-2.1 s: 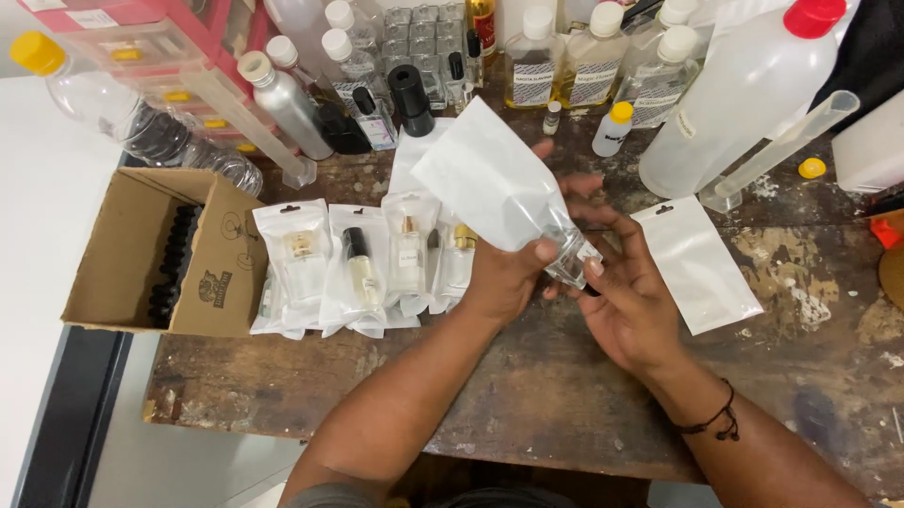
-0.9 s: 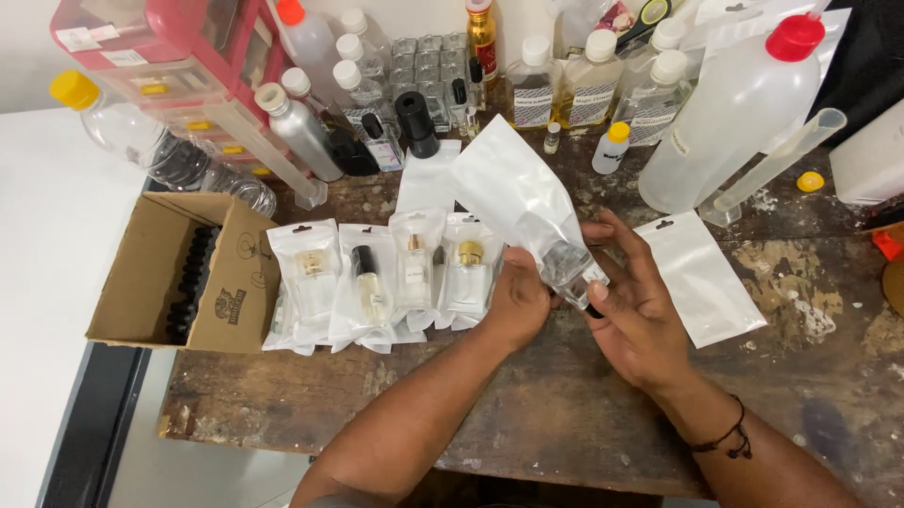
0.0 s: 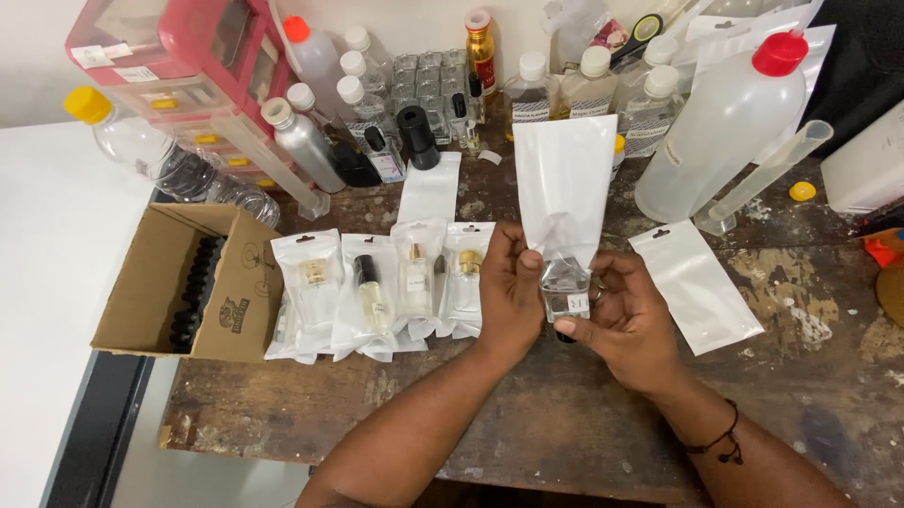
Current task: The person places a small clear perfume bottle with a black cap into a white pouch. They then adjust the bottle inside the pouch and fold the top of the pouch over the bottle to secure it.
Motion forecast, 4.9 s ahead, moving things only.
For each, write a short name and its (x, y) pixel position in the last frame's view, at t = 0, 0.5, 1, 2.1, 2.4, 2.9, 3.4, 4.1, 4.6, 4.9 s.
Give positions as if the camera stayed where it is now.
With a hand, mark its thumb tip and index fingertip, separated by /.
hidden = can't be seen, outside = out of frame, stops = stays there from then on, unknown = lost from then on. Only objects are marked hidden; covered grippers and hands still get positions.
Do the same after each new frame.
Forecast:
clear perfume bottle with black cap: (566, 294) (601, 279) (615, 287) (613, 289) (616, 290) (618, 299) (599, 300) (601, 292) (591, 273) (586, 269)
white plastic pouch: (564, 188) (618, 170) (655, 171) (642, 172) (650, 169) (670, 172) (698, 190) (697, 183) (637, 156) (634, 164)
left hand: (529, 249)/(539, 248) (600, 292)/(551, 231) (599, 318)/(587, 251) (591, 327)/(579, 257) (595, 323)/(580, 268) (594, 337)/(580, 261) (575, 328)/(582, 249) (576, 319)/(578, 248) (579, 302)/(572, 235) (575, 296)/(572, 252)
right hand: (560, 325)/(592, 268) (602, 320)/(651, 256) (603, 333)/(663, 253) (614, 338)/(658, 255) (616, 341)/(664, 256) (613, 348)/(669, 274) (608, 341)/(663, 259) (613, 338)/(648, 283) (595, 305)/(641, 260) (595, 300)/(623, 265)

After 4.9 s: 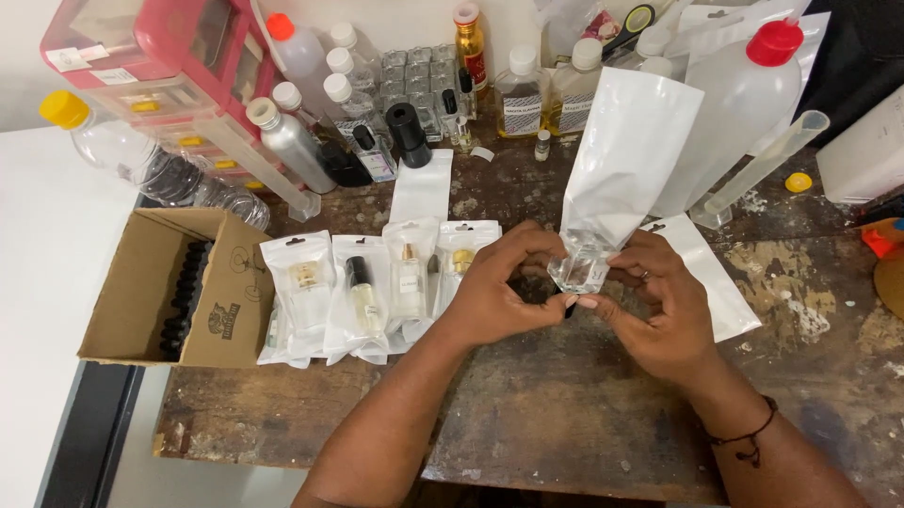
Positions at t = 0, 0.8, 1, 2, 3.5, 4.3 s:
clear perfume bottle with black cap: (582, 267) (586, 275) (587, 279) (596, 280) (591, 277) (600, 259)
white plastic pouch: (629, 158) (633, 160) (646, 162) (646, 164) (646, 171) (679, 164)
left hand: (571, 294)/(567, 250) (577, 309)/(568, 244) (579, 314)/(568, 251) (580, 313)/(569, 246) (571, 301)/(566, 241) (582, 292)/(568, 242)
right hand: (591, 298)/(619, 261) (603, 309)/(645, 270) (597, 315)/(646, 276) (601, 319)/(656, 269) (600, 313)/(642, 263) (657, 266)/(651, 249)

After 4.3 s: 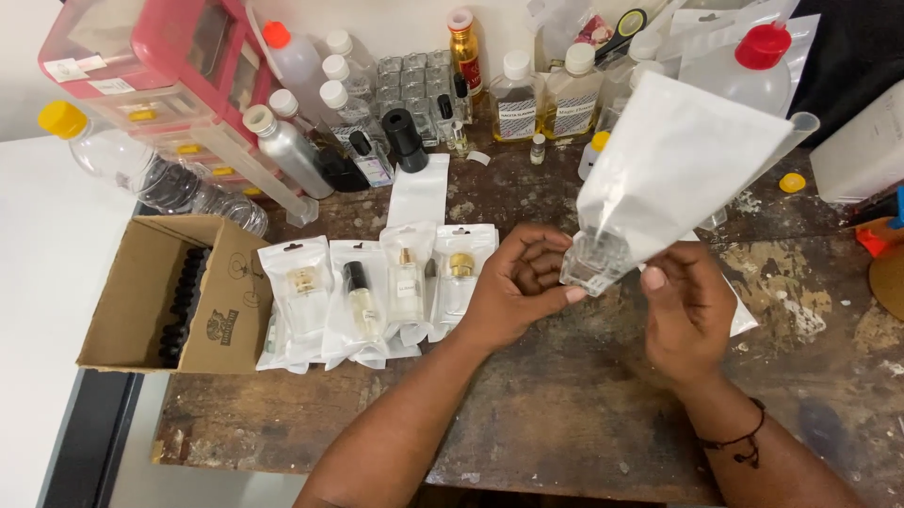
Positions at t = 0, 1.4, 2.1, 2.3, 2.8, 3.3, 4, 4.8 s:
clear perfume bottle with black cap: (596, 261) (580, 276) (586, 268) (583, 269) (578, 259) (589, 275) (582, 267) (603, 285)
white plastic pouch: (674, 167) (625, 190) (615, 180) (612, 179) (641, 167) (712, 224) (701, 199) (718, 228)
left hand: (579, 294)/(565, 244) (570, 273)/(587, 236) (581, 272)/(584, 232) (578, 270)/(581, 231) (579, 278)/(564, 244) (600, 298)/(580, 257) (591, 290)/(579, 244) (613, 316)/(593, 277)
right hand: (653, 268)/(647, 251) (601, 273)/(618, 250) (616, 259)/(618, 264) (614, 263)/(615, 267) (652, 246)/(638, 234) (649, 237)/(618, 227) (649, 281)/(632, 208) (693, 292)/(646, 204)

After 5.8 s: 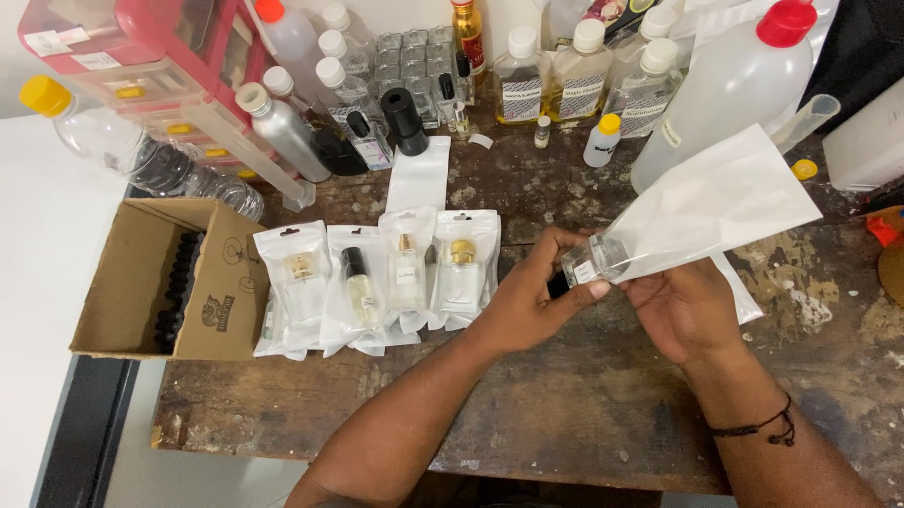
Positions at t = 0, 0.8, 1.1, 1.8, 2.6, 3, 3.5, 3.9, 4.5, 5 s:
white plastic pouch: (709, 203) (686, 174) (681, 176) (686, 182) (691, 183) (707, 193) (705, 195) (729, 220) (723, 243) (707, 198)
left hand: (602, 285)/(586, 250) (596, 278)/(586, 245) (591, 276)/(586, 245) (597, 284)/(589, 254) (597, 285)/(587, 248) (599, 287)/(592, 252) (598, 286)/(592, 248) (599, 293)/(587, 256) (602, 310)/(584, 241) (592, 288)/(572, 214)
right hand: (648, 246)/(626, 233) (638, 266)/(613, 221) (633, 271)/(610, 212) (631, 274)/(613, 227) (640, 273)/(608, 219) (640, 273)/(612, 220) (641, 275)/(613, 217) (599, 290)/(621, 207) (585, 286)/(597, 238) (586, 278)/(600, 229)

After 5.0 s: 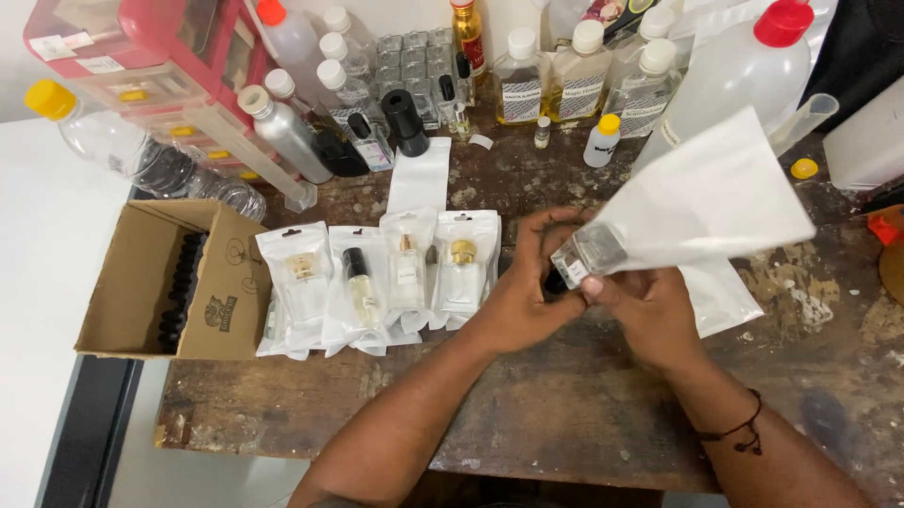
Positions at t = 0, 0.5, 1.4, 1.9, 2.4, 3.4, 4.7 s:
clear perfume bottle with black cap: (588, 254) (578, 253) (542, 287) (549, 277) stops
white plastic pouch: (706, 198) (600, 152) (460, 186) (458, 193) (462, 191) (471, 210) (481, 205)
left hand: (591, 286)/(572, 213) (561, 244)/(550, 214) (516, 228)/(526, 211) (518, 231)/(536, 212) (513, 236)/(540, 218) (571, 255)/(589, 241) (577, 266)/(594, 206)
right hand: (586, 276)/(600, 228) (587, 267)/(583, 229) (547, 313)/(554, 270) (547, 303)/(564, 261) (548, 304)/(563, 254) (558, 302)/(570, 267) (559, 310)/(579, 250)

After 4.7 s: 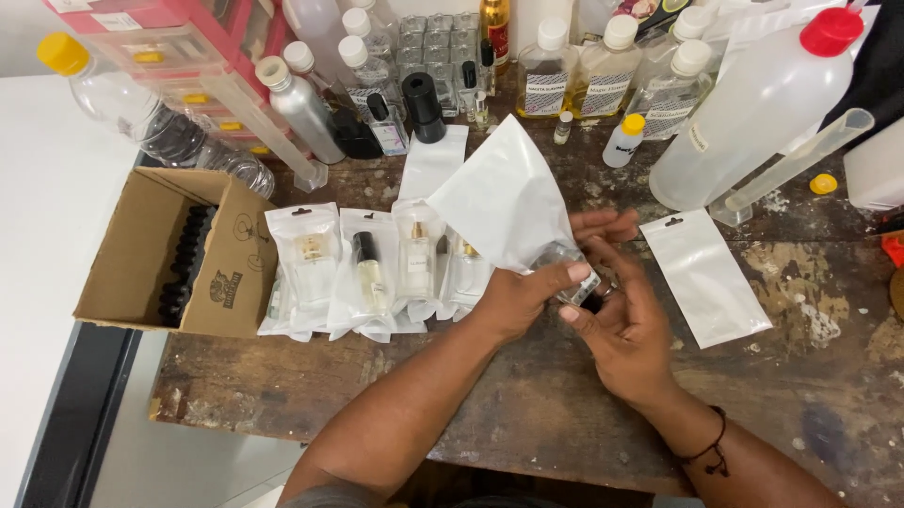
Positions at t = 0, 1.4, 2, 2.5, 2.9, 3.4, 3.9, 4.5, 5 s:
clear perfume bottle with black cap: (572, 277) (582, 259) (597, 264) (595, 265) (594, 281) (599, 287) (607, 280) (646, 264) (628, 280)
white plastic pouch: (506, 198) (530, 173) (610, 150) (610, 144) (590, 151) (595, 179) (571, 201) (588, 234) (541, 226)
left hand: (602, 265)/(620, 206) (561, 241)/(554, 185) (590, 248)/(592, 212) (575, 241)/(581, 217) (567, 240)/(593, 221) (560, 240)/(575, 215) (535, 226)/(527, 188) (583, 275)/(594, 236) (567, 236)/(593, 204)
right hand: (573, 309)/(598, 249) (596, 277)/(601, 244) (620, 267)/(634, 211) (626, 270)/(612, 215) (622, 284)/(596, 223) (629, 291)/(589, 219) (585, 293)/(589, 249) (636, 262)/(656, 233) (594, 261)/(623, 251)

